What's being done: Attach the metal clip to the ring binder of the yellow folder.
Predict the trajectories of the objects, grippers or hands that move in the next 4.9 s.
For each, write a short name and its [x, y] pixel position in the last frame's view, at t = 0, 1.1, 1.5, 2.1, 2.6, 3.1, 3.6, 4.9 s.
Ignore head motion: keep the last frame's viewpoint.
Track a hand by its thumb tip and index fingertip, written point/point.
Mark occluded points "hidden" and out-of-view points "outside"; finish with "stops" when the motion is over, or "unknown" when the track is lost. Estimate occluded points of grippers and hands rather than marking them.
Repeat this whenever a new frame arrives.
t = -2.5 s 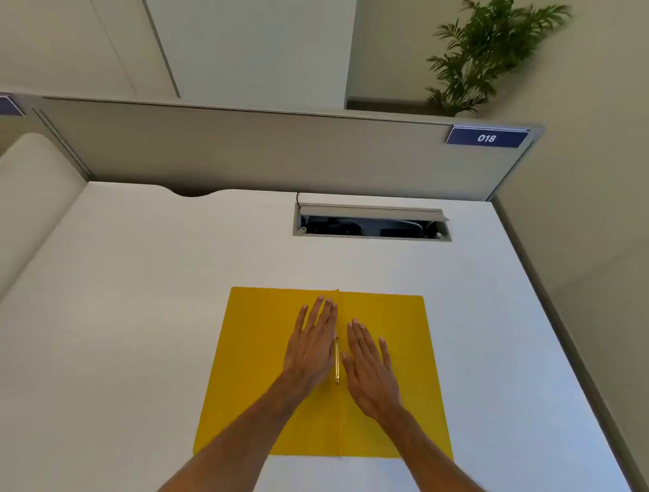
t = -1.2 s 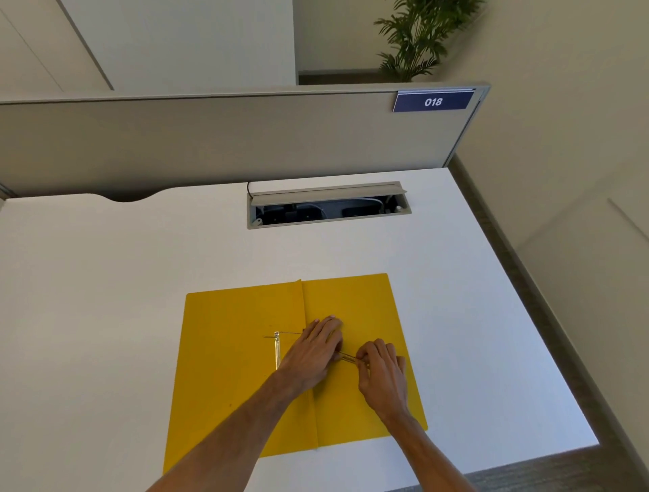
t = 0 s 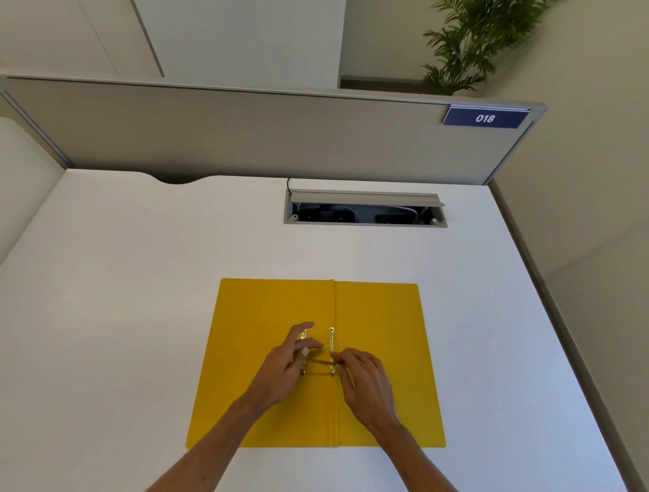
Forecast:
gold metal clip bar: [323, 362] [356, 356] [353, 351] [339, 348] [341, 347] [341, 349] [335, 350] [332, 355]
left hand: [308, 347]/[315, 324] [323, 379]/[337, 354] [338, 376]/[342, 368] [333, 382]/[341, 352] [332, 377]/[339, 348] [333, 380]/[340, 350] [303, 351]/[311, 335] [326, 337]/[336, 329]
right hand: [340, 365]/[333, 357] [358, 358]/[357, 351] [354, 356]/[355, 353] [340, 353]/[342, 352] [341, 351]/[344, 350] [342, 355]/[344, 354] [336, 356]/[339, 352] [334, 359]/[335, 356]

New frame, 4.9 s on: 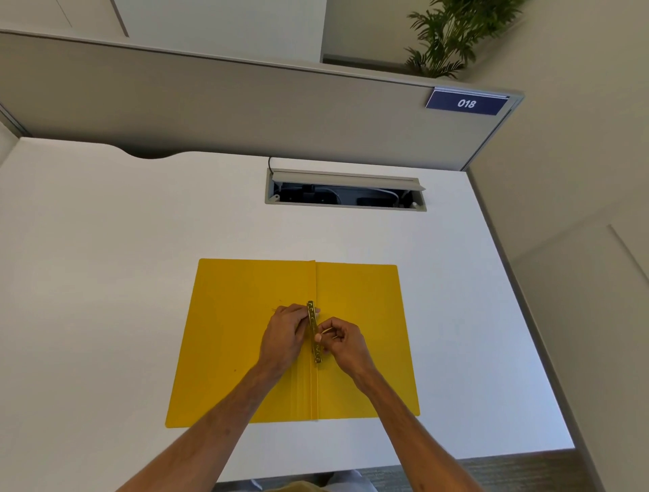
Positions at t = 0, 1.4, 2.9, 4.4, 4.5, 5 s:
left hand: [308, 316]/[318, 308] [298, 348]/[313, 320] [314, 345]/[315, 323] [298, 345]/[313, 322] [298, 344]/[314, 321] [309, 342]/[313, 315]
right hand: [317, 337]/[317, 334] [321, 338]/[317, 336] [317, 366]/[315, 365] [316, 372]/[317, 377] [326, 371]/[323, 373] [326, 312]/[324, 304]

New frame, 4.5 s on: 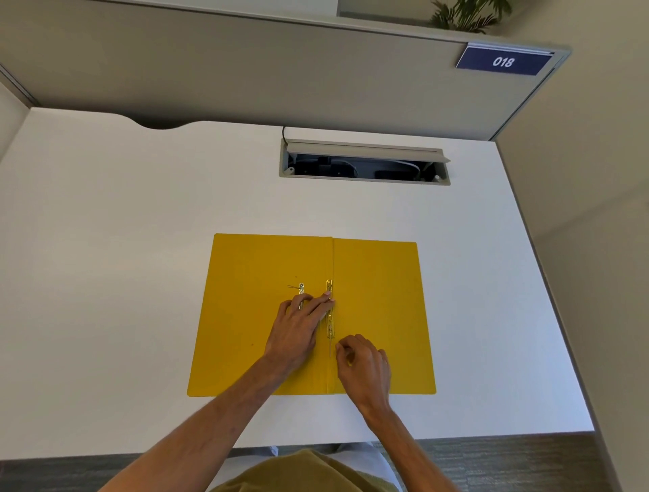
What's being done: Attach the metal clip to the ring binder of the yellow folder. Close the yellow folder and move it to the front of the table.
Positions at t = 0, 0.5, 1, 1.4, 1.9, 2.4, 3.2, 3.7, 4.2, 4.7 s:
yellow folder: [315, 312] [315, 312] [315, 312] [315, 312] [315, 312] [315, 312] [315, 312] [315, 312] [312, 319] [353, 327]
left hand: [314, 320]/[329, 299] [324, 319]/[329, 293] [326, 321]/[330, 299] [328, 322]/[329, 298] [327, 321]/[330, 298] [327, 321]/[330, 299] [282, 320]/[281, 293] [219, 327]/[205, 306] [189, 281]/[188, 285] [271, 240]/[304, 252]
right hand: [342, 347]/[339, 350] [342, 290]/[340, 282] [332, 271]/[330, 272] [320, 274]/[320, 272] [341, 273]/[341, 274] [328, 266]/[328, 268] [295, 293]/[291, 281] [255, 338]/[250, 303] [254, 321]/[257, 291] [312, 276]/[315, 274]

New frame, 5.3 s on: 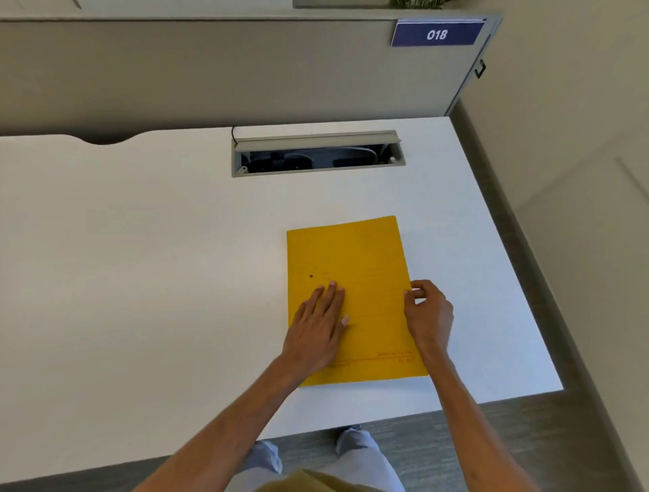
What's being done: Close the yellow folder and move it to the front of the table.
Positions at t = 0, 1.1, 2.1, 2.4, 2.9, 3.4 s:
yellow folder: [352, 300] [345, 301] [281, 293] [210, 263] [154, 198] [166, 186]
left hand: [346, 317]/[340, 288] [305, 307]/[289, 289] [226, 292]/[220, 279] [147, 262]/[137, 255] [110, 196]/[96, 194] [128, 185]/[110, 178]
right hand: [411, 291]/[411, 286] [379, 317]/[390, 294] [327, 278]/[328, 274] [265, 243]/[263, 243] [203, 187]/[214, 184] [208, 175]/[220, 172]

